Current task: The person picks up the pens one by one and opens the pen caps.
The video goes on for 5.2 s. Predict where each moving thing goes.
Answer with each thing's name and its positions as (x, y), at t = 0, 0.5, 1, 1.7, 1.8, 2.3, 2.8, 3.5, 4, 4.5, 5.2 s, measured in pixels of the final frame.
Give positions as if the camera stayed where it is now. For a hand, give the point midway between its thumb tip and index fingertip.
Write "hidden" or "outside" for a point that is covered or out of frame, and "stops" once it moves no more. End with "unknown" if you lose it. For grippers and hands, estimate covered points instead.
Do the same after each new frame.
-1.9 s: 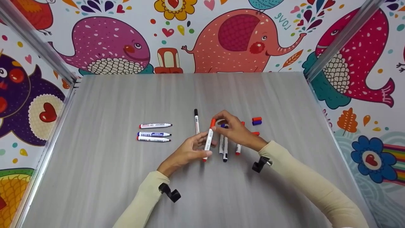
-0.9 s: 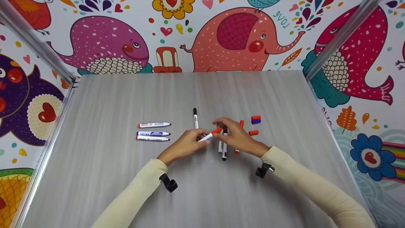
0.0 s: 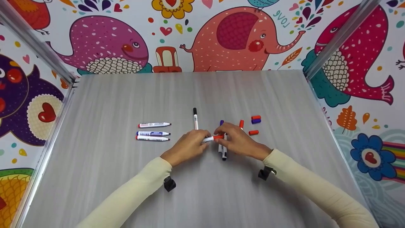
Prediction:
white marker with red end: (205, 140) (208, 140) (209, 140) (210, 141) (209, 141) (209, 140) (210, 143) (211, 145) (211, 146) (212, 146) (199, 139)
red marker cap: (218, 137) (217, 139) (216, 139) (217, 141) (216, 141) (216, 139) (217, 143) (216, 145) (217, 147) (218, 147) (229, 137)
left hand: (210, 144) (211, 145) (212, 145) (213, 146) (213, 146) (214, 145) (212, 149) (213, 151) (214, 152) (214, 152) (205, 144)
right hand: (214, 142) (213, 145) (212, 145) (214, 147) (214, 147) (214, 146) (213, 149) (214, 152) (215, 153) (215, 154) (225, 144)

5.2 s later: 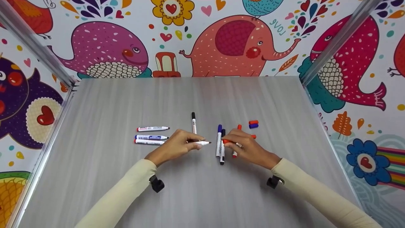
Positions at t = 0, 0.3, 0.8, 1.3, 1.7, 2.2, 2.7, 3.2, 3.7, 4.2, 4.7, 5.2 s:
white marker with red end: (197, 143) (192, 145) (185, 147) (172, 149) (162, 151) (156, 152) (151, 154) (152, 152) (153, 145) (153, 142) (154, 143) (146, 143)
red marker cap: (227, 141) (227, 141) (230, 137) (234, 138) (237, 137) (243, 138) (247, 139) (248, 141) (250, 140) stops
left hand: (203, 147) (199, 151) (188, 153) (175, 154) (166, 154) (160, 154) (156, 156) (156, 157) (157, 154) (157, 153) (156, 153) (160, 150)
right hand: (223, 148) (223, 147) (227, 143) (232, 144) (234, 143) (240, 143) (244, 145) (246, 147) (248, 145) (249, 144) stops

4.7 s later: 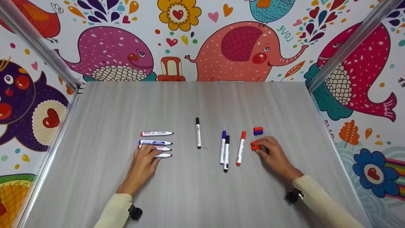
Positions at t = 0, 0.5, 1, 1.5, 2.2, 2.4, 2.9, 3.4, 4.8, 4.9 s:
white marker with black end: (198, 136) (198, 136) (198, 136) (198, 136) (198, 136) (198, 136) (198, 136) (198, 136) (204, 142) (205, 143)
left hand: (160, 159) (163, 156) (175, 156) (186, 155) (196, 151) (197, 150) (199, 147) (201, 145) (205, 146) (207, 147)
right hand: (254, 151) (255, 149) (247, 142) (233, 139) (219, 137) (215, 136) (207, 134) (199, 128) stops

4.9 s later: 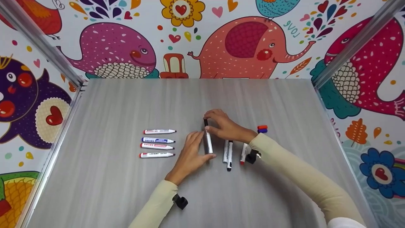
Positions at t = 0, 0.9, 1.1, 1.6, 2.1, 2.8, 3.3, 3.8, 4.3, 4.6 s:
white marker with black end: (209, 141) (215, 150) (213, 150) (211, 151) (213, 150) (214, 150) stops
black marker cap: (206, 122) (215, 129) (217, 129) (223, 134) (228, 140) (230, 146) hidden hidden hidden hidden
left hand: (210, 146) (219, 157) stops
right hand: (204, 126) (213, 133) (213, 133) (215, 137) (219, 144) (220, 149) (218, 157) stops

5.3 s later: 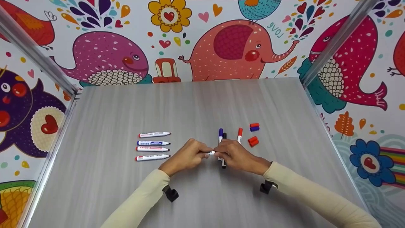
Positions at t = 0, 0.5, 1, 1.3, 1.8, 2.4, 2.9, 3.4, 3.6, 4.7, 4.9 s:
white marker with black end: (210, 153) (210, 154) (210, 157) (209, 158) (198, 155) (178, 141) (166, 141) (161, 136) (157, 133) (155, 130) (155, 130)
black marker cap: hidden hidden hidden hidden hidden (231, 149) (237, 149) (244, 152) (246, 153) (254, 154) (255, 152)
left hand: (212, 157) (212, 157) (210, 159) (210, 161) (203, 157) (187, 145) (175, 145) (167, 140) (164, 138) (159, 133) (159, 133)
right hand: (213, 158) (214, 159) (214, 162) (214, 163) (222, 157) (227, 154) (234, 154) (242, 157) (245, 158) (253, 158) (253, 157)

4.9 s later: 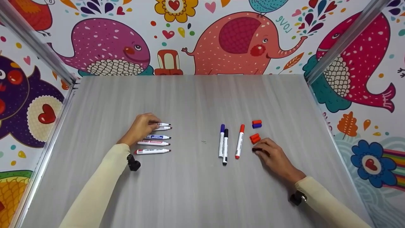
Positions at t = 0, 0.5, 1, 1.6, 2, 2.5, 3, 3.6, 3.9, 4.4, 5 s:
left hand: (160, 127) (160, 127) (159, 126) (162, 124) (172, 126) (187, 138) (203, 149) (212, 152) (215, 152) (218, 152) (220, 151)
right hand: (255, 154) (255, 152) (255, 151) (255, 145) (250, 142) (242, 138) (232, 136) (227, 133) (224, 132) (222, 131) (220, 131)

